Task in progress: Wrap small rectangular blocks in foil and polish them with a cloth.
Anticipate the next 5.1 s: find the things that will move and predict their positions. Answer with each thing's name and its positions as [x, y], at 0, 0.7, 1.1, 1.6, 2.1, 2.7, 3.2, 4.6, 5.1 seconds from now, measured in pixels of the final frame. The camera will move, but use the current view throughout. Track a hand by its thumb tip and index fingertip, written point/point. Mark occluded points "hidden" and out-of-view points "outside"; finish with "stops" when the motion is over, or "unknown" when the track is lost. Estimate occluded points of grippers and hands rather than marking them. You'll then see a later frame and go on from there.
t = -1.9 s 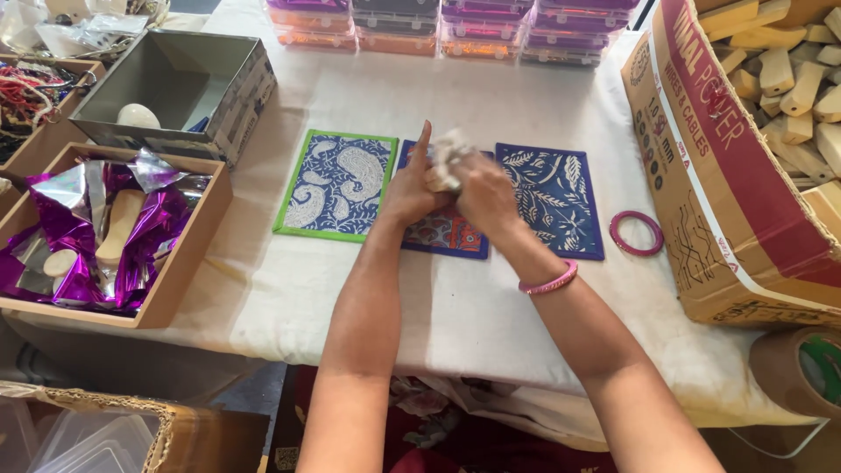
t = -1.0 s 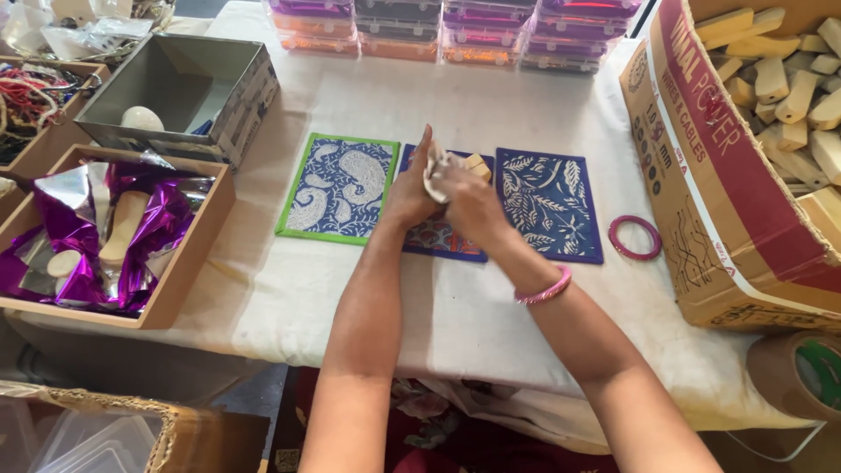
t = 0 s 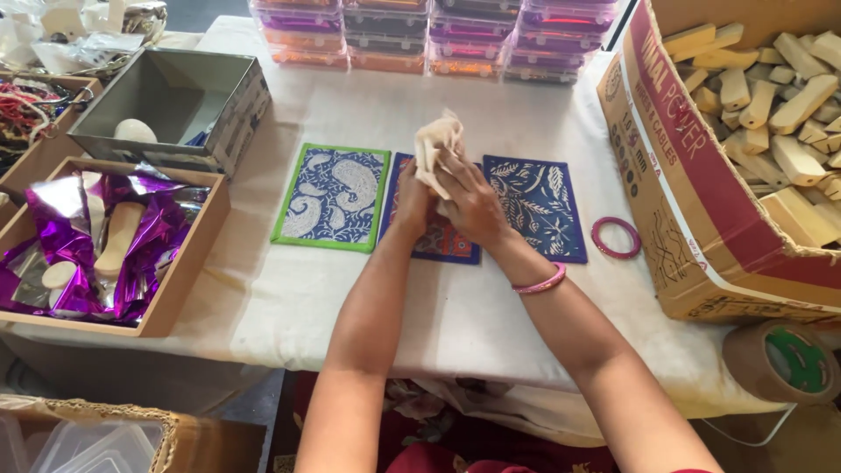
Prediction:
white cloth: [439, 147] [464, 129] [438, 170] [457, 154] [466, 139] [462, 142] [475, 135] [452, 149] [433, 184]
bunch of small wooden blocks: [439, 181] [451, 173] [455, 156] [445, 180] [449, 177] [455, 186] [452, 178] [447, 183] [453, 150]
left hand: [436, 160]/[438, 145] [435, 154]/[452, 153] [438, 155]/[455, 149] [433, 159]/[452, 155] [435, 157]/[453, 154] [453, 168]/[460, 161] [442, 160]/[455, 148] [436, 157]/[452, 153] [429, 157]/[445, 156]
right hand: [459, 177]/[451, 151] [460, 177]/[449, 159] [469, 186]/[454, 169] [471, 185]/[461, 162] [475, 177]/[461, 153] [467, 170]/[461, 148] [478, 168]/[473, 142] [458, 190]/[437, 172] [457, 193]/[439, 172]

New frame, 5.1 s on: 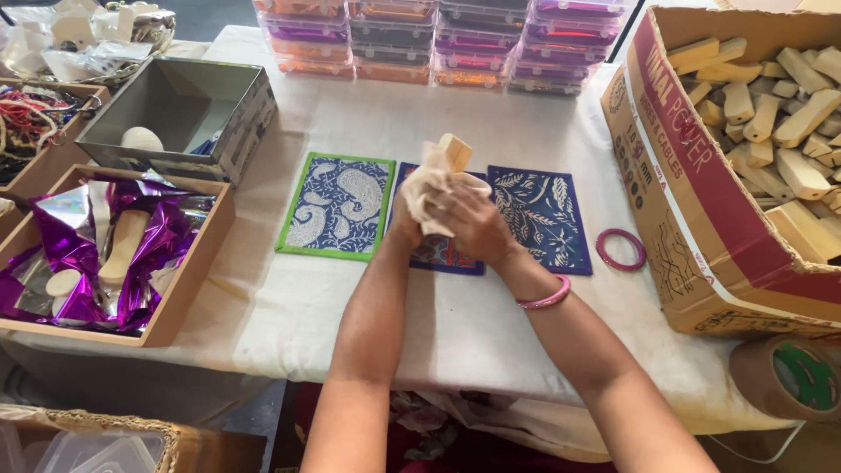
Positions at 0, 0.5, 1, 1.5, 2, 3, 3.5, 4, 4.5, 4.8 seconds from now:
white cloth: [431, 194] [462, 152] [430, 178] [462, 181] [455, 161] [457, 170] [451, 188] [448, 186] [443, 195] [450, 194]
bunch of small wooden blocks: [451, 162] [444, 190] [450, 160] [450, 168] [445, 194] [449, 184] [444, 190] stops
left hand: [427, 168]/[443, 167] [429, 167]/[444, 160] [425, 167]/[441, 159] [433, 171]/[445, 160] [432, 170]/[445, 163] [449, 183]/[433, 149] [452, 199]/[425, 139] stops
right hand: [455, 203]/[437, 183] [457, 196]/[454, 169] [446, 205]/[433, 188] [474, 180]/[473, 164] [460, 189]/[451, 166] [459, 197]/[458, 167] [462, 202]/[451, 187] [464, 196]/[454, 183] [455, 202]/[440, 194] [457, 201]/[444, 189]

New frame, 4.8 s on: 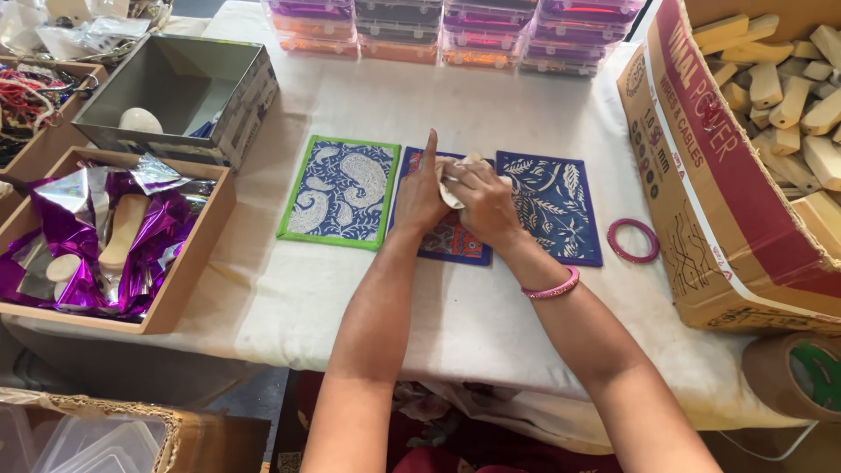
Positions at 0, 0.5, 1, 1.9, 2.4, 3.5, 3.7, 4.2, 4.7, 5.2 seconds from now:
white cloth: [457, 181] [461, 166] [485, 169] [442, 170] [420, 192] [454, 181] [456, 169] [464, 163] stops
bunch of small wooden blocks: [450, 181] [452, 180] [471, 175] [468, 154] [433, 142] [484, 185] [447, 190] stops
left hand: [458, 190]/[428, 128] [457, 194]/[424, 125] [467, 197]/[457, 149] [458, 169]/[462, 156] [425, 157]/[439, 161] [454, 202]/[430, 125] [457, 216]/[422, 127] [458, 214]/[419, 125] [458, 214]/[421, 125] [453, 206]/[422, 127]
right hand: [464, 188]/[452, 177] [466, 181]/[459, 170] [494, 175]/[487, 153] [445, 201]/[435, 183] [436, 214]/[423, 200] [453, 191]/[452, 165] [456, 190]/[455, 164] [462, 188]/[460, 160] [463, 189]/[464, 158] [456, 180]/[471, 154]

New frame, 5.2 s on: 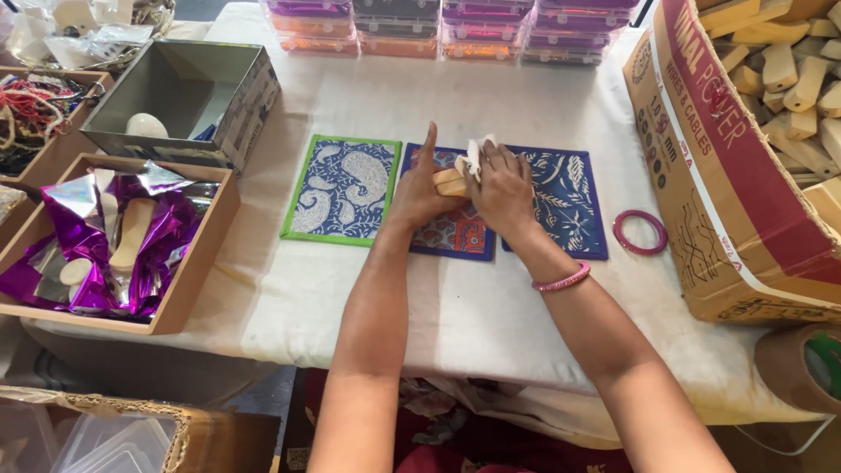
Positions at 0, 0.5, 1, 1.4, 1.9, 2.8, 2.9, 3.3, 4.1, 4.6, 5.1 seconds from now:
white cloth: [476, 156] [473, 159] [472, 155] [477, 152] [478, 169] [479, 180] [479, 180] [479, 180] [472, 171] [462, 167] [471, 171]
bunch of small wooden blocks: [453, 181] [454, 183] [452, 183] [456, 182] [494, 190] hidden hidden hidden [481, 169] [477, 165] [457, 179]
left hand: [460, 199]/[427, 121] [460, 202]/[424, 120] [458, 203]/[419, 118] [461, 203]/[421, 117] [457, 195]/[460, 141] [452, 187]/[460, 155] [453, 187]/[459, 154] [451, 187]/[457, 153] [450, 182]/[447, 150] [454, 188]/[431, 118] [459, 194]/[427, 120]
right hand: [462, 173]/[477, 146] [466, 171]/[472, 157] [465, 172]/[471, 149] [466, 167]/[474, 146] [437, 185]/[449, 152] [368, 407]/[342, 379] [367, 366]/[347, 345] [380, 289]/[359, 274] [448, 176]/[452, 145] [453, 179]/[453, 157] [461, 170]/[474, 142]

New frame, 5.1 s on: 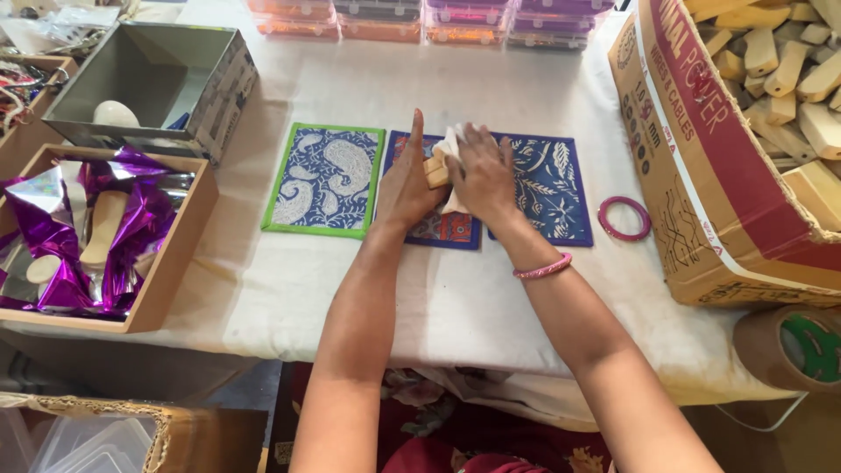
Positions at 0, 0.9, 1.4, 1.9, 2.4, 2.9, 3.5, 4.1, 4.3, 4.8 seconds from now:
white cloth: [455, 160] [472, 127] [430, 137] [467, 193] [490, 159] [462, 172] [449, 168] [447, 166] [459, 176] [456, 166]
bunch of small wooden blocks: [440, 169] [459, 183] [446, 116] [467, 137] [475, 180] [441, 131] [436, 148] [430, 164] [441, 161] [438, 161]
left hand: [442, 185]/[408, 109] [463, 151]/[471, 139] [458, 152]/[463, 134] [463, 142]/[457, 121] [478, 153]/[488, 139] [440, 131]/[419, 105] [453, 180]/[429, 137] [437, 174]/[402, 104] [447, 176]/[403, 103] [446, 175]/[397, 104]
right hand: [445, 160]/[457, 131] [456, 154]/[459, 121] [431, 174]/[437, 137] [486, 164]/[490, 147] [493, 135]/[512, 111] [451, 160]/[462, 137] [436, 173]/[440, 143] [434, 170]/[429, 159] [456, 152]/[457, 136] [455, 153]/[461, 129]

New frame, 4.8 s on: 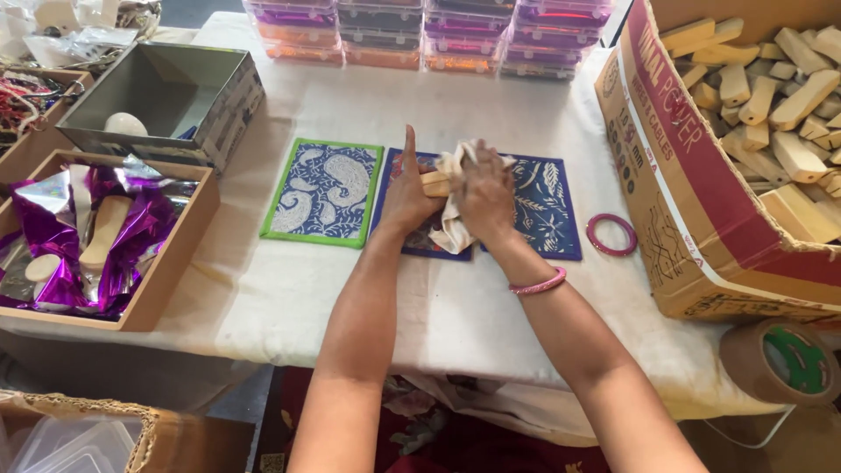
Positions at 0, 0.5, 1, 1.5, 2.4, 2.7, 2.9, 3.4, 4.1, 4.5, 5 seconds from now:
white cloth: [456, 188] [458, 194] [422, 211] [465, 154] [460, 174] [448, 180] [455, 175] [452, 175] [495, 148] [458, 164] [467, 161]
bunch of small wooden blocks: [439, 183] [440, 185] [421, 161] [451, 196] [449, 199] [447, 196] [445, 194] [443, 194] [469, 177] [451, 215] [433, 168]
left hand: [446, 196]/[402, 128] [446, 201]/[422, 131] [429, 164]/[396, 134] [447, 166]/[463, 162] [460, 218]/[436, 137] [453, 216]/[429, 137] [457, 214]/[428, 135] [456, 209]/[429, 134] [477, 190]/[445, 133] [451, 167]/[467, 159] [426, 153]/[431, 140]
right hand: [455, 175]/[461, 153] [454, 180]/[467, 156] [432, 224]/[428, 204] [472, 172]/[503, 129] [454, 187]/[463, 169] [446, 193]/[461, 164] [449, 193]/[465, 163] [449, 189]/[461, 165] [493, 162]/[484, 153] [446, 192]/[460, 150] [460, 180]/[457, 170]

